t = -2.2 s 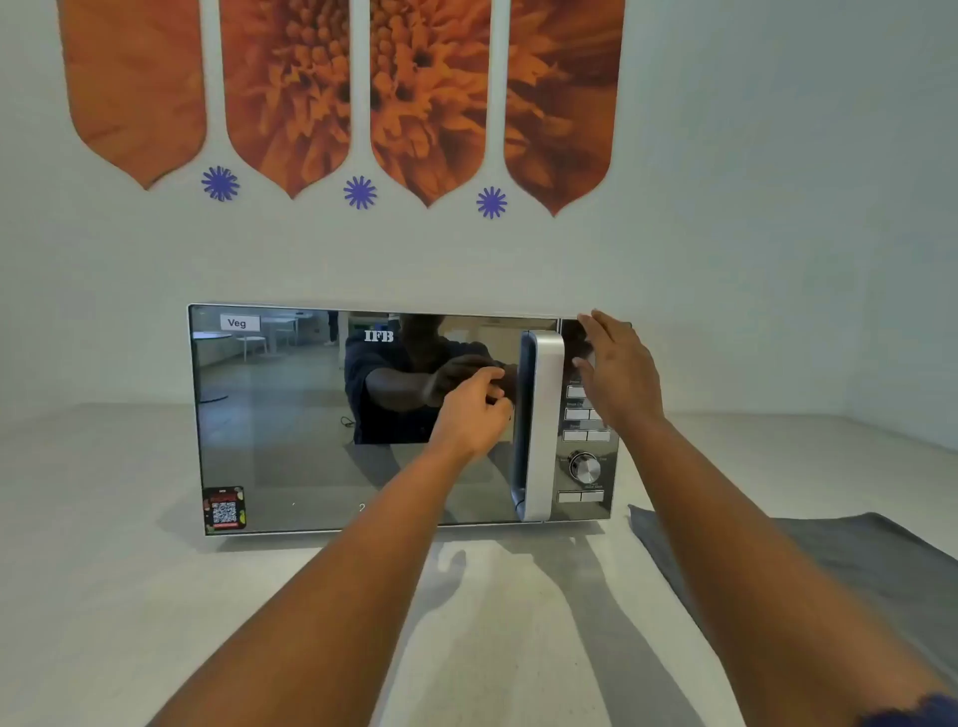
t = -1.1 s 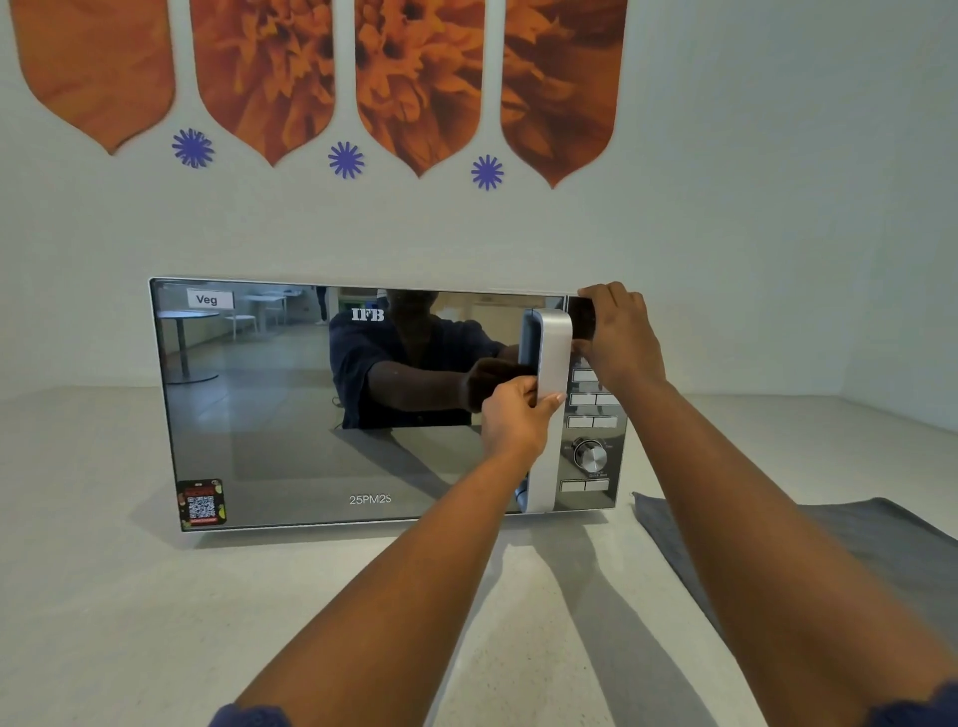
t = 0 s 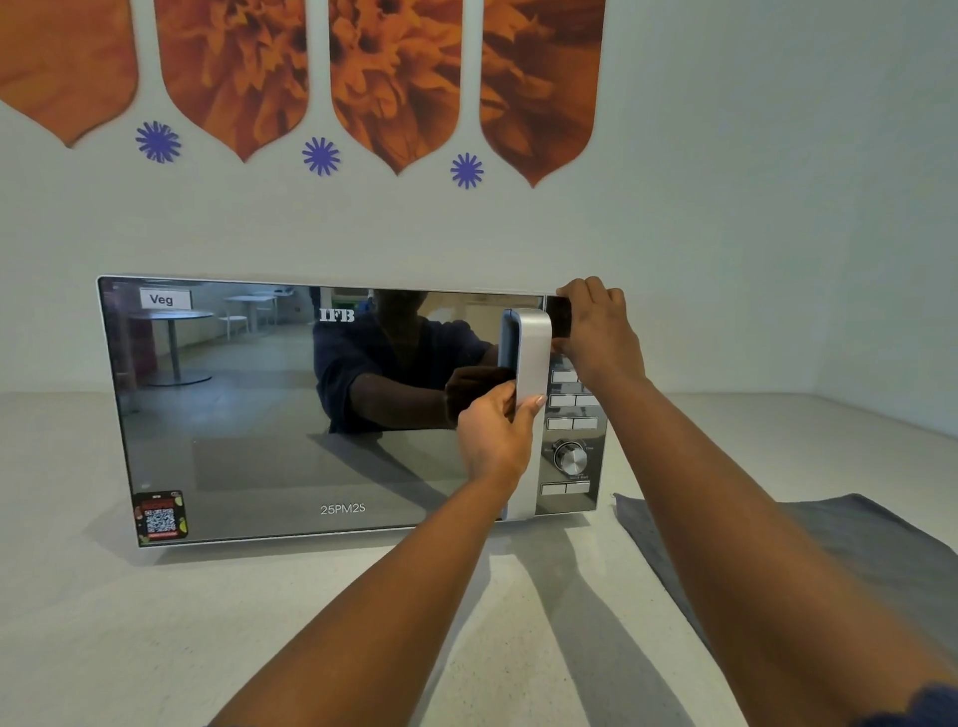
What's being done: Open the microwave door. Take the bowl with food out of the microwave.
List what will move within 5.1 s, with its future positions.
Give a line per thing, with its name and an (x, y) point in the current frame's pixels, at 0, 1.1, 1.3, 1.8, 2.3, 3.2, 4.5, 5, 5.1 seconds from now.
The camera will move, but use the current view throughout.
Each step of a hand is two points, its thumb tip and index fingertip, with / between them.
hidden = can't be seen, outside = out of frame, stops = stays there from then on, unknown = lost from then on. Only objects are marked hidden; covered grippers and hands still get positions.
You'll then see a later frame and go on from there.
mirrored microwave door with silver handle: (332, 408) (328, 447) (307, 484) (229, 552) outside outside (9, 455) stops
left hand: (537, 393)/(521, 384) (558, 442)/(550, 426) (537, 401)/(530, 477) (341, 279)/(431, 432) outside outside (305, 412)/(322, 413) (322, 396)/(328, 400) (328, 387)/(335, 402)
right hand: (560, 342)/(566, 292) (569, 277)/(539, 294) (549, 281)/(514, 298) (482, 267)/(391, 300) outside (127, 471)/(102, 426) (381, 408)/(377, 401) stops

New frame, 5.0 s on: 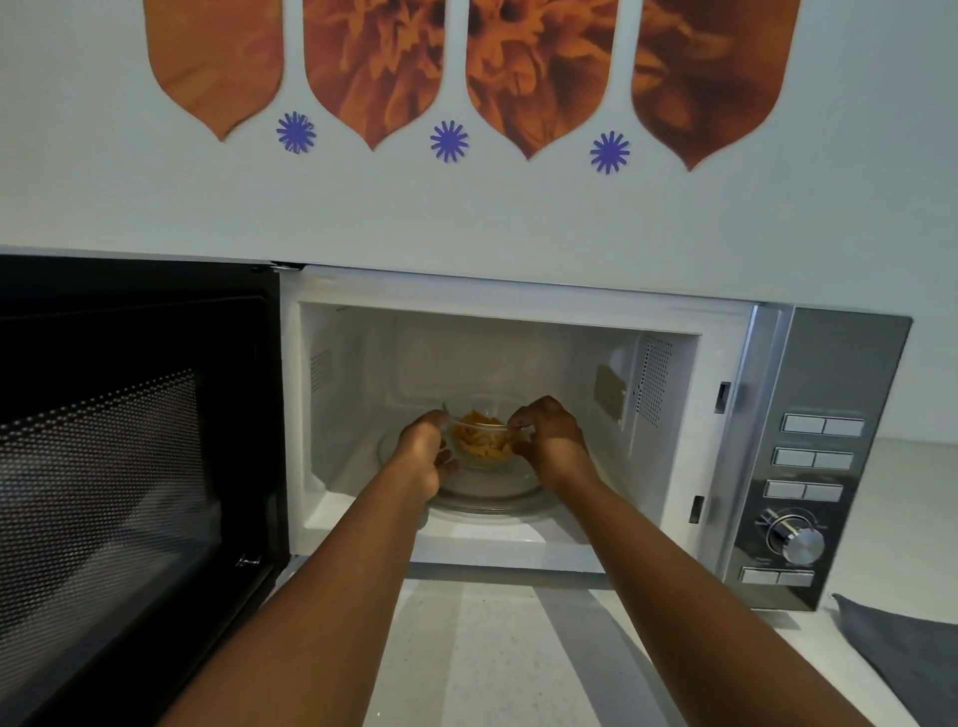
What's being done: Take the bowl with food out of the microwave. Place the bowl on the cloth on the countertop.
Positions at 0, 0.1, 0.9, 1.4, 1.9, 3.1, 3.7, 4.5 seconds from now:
glass bowl of orange food: (484, 435) (485, 427) (505, 430) (582, 451) (761, 486) outside outside outside
left hand: (447, 412)/(451, 415) (455, 401)/(458, 418) (459, 394)/(489, 405) (515, 404)/(561, 423) (683, 421)/(699, 409) outside outside outside
right hand: (513, 439)/(514, 427) (513, 439)/(511, 427) (562, 389)/(535, 413) (664, 420)/(623, 431) (916, 461)/(821, 443) outside outside outside

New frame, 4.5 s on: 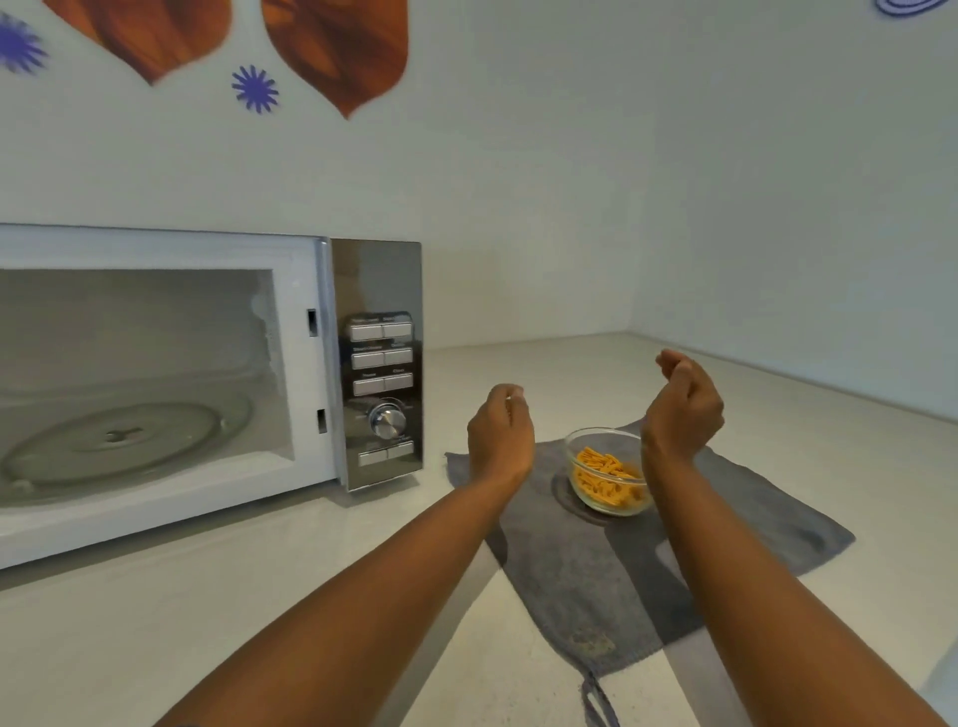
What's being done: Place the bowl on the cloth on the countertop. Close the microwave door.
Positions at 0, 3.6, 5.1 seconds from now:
mirrored microwave door with silver handle: hidden outside (29, 423)
left hand: (511, 391)/(522, 391) outside (195, 268)/(137, 219)

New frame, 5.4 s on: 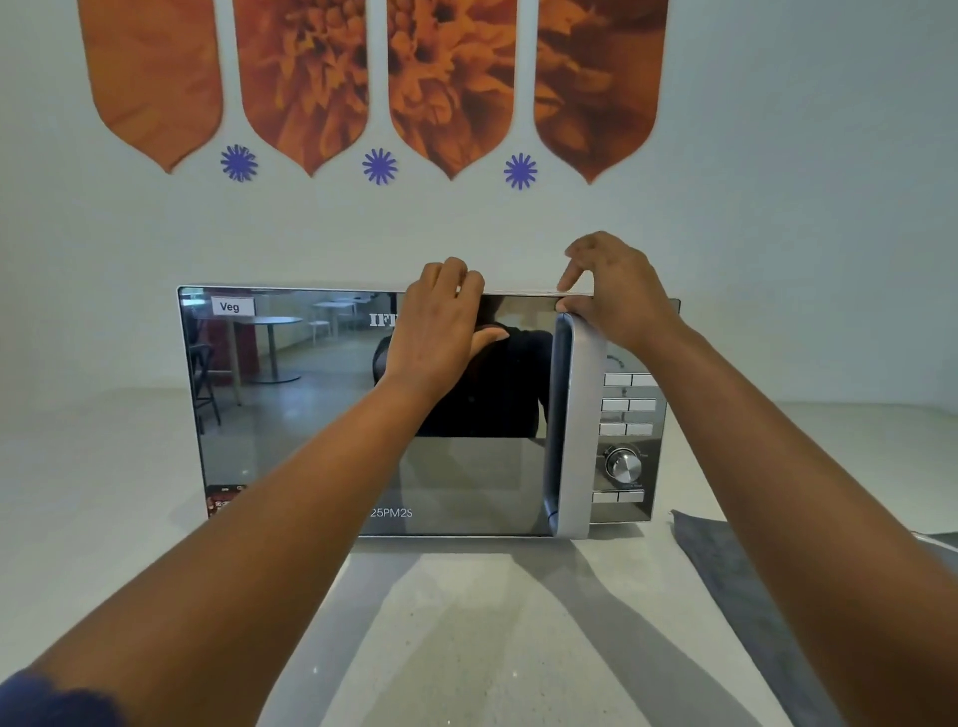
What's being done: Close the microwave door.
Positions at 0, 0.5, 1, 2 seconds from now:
left hand: (500, 331)/(464, 296) (506, 331)/(468, 255) (507, 329)/(453, 309) (504, 328)/(456, 295)
right hand: (563, 300)/(564, 280) (560, 298)/(557, 281) (558, 298)/(560, 302) (560, 293)/(570, 303)

